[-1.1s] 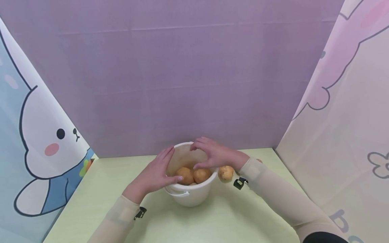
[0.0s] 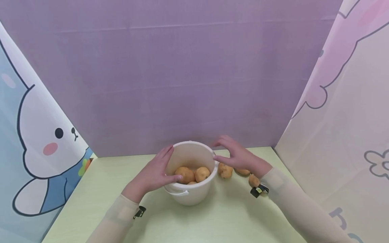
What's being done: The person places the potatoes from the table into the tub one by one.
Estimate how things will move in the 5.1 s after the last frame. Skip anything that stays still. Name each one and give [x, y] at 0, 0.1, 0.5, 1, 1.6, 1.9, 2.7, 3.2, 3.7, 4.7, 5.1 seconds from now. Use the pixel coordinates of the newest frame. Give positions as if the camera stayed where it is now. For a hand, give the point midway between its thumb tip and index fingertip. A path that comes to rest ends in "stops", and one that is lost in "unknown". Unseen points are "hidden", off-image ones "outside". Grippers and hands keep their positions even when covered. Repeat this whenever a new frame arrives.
long golden-brown potato: [256, 182] [256, 182] [256, 182] [256, 182] [256, 182] [256, 182] [258, 182] [257, 181] [256, 182] [255, 179] [252, 175]
right hand: [211, 154] [215, 155] [228, 159] [242, 167] [248, 175] [250, 176] [251, 179] [250, 181] [250, 181] [249, 178] [246, 175]

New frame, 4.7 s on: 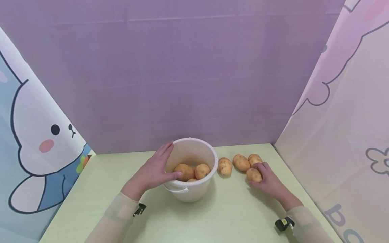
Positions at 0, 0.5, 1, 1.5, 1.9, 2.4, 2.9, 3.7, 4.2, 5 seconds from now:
long golden-brown potato: [255, 176] [253, 172] [249, 168] [245, 162] [242, 157] [235, 152] [229, 148] [217, 143] [209, 143] [198, 143]
right hand: [249, 175] [246, 172] [243, 168] [238, 163] [235, 158] [229, 153] [222, 150] [211, 145] [201, 146] [192, 146]

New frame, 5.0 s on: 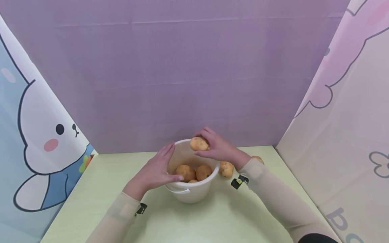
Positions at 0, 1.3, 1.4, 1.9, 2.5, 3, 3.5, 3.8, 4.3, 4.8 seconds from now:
long golden-brown potato: [200, 144] [192, 148] [192, 162] stops
right hand: [193, 147] [186, 147] [186, 147] [192, 147] [217, 143] [236, 146] [247, 152] [251, 155] [255, 158] [254, 157]

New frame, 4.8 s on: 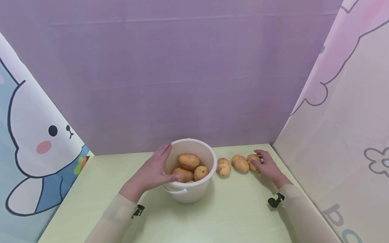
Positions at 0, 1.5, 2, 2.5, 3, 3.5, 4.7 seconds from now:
mottled yellow potato: [254, 163] [254, 162] [255, 160] [256, 159] [254, 157] [252, 156] [242, 150]
right hand: [251, 155] [250, 156] [251, 155] [252, 153] [251, 152] [248, 151] [237, 147]

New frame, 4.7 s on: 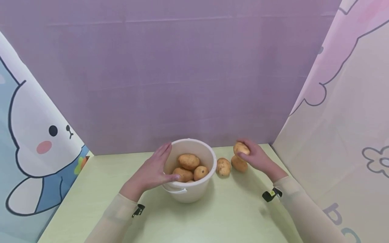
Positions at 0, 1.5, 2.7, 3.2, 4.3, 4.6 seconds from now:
mottled yellow potato: [242, 150] [213, 147] [193, 155] [189, 157] [184, 174] [179, 171]
right hand: [236, 147] [204, 145] [184, 154] [179, 155] [177, 158] [178, 159]

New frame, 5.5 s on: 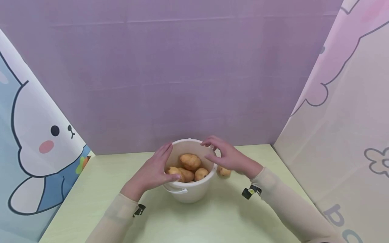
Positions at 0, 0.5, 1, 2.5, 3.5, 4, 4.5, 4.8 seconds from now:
oval tan potato: [240, 163] [240, 163] [240, 163] [239, 162] [239, 162] [238, 162] [240, 158] [240, 154]
right hand: [202, 152] [220, 151] [231, 153] [234, 157] [234, 159] [234, 159] [235, 155] [236, 152]

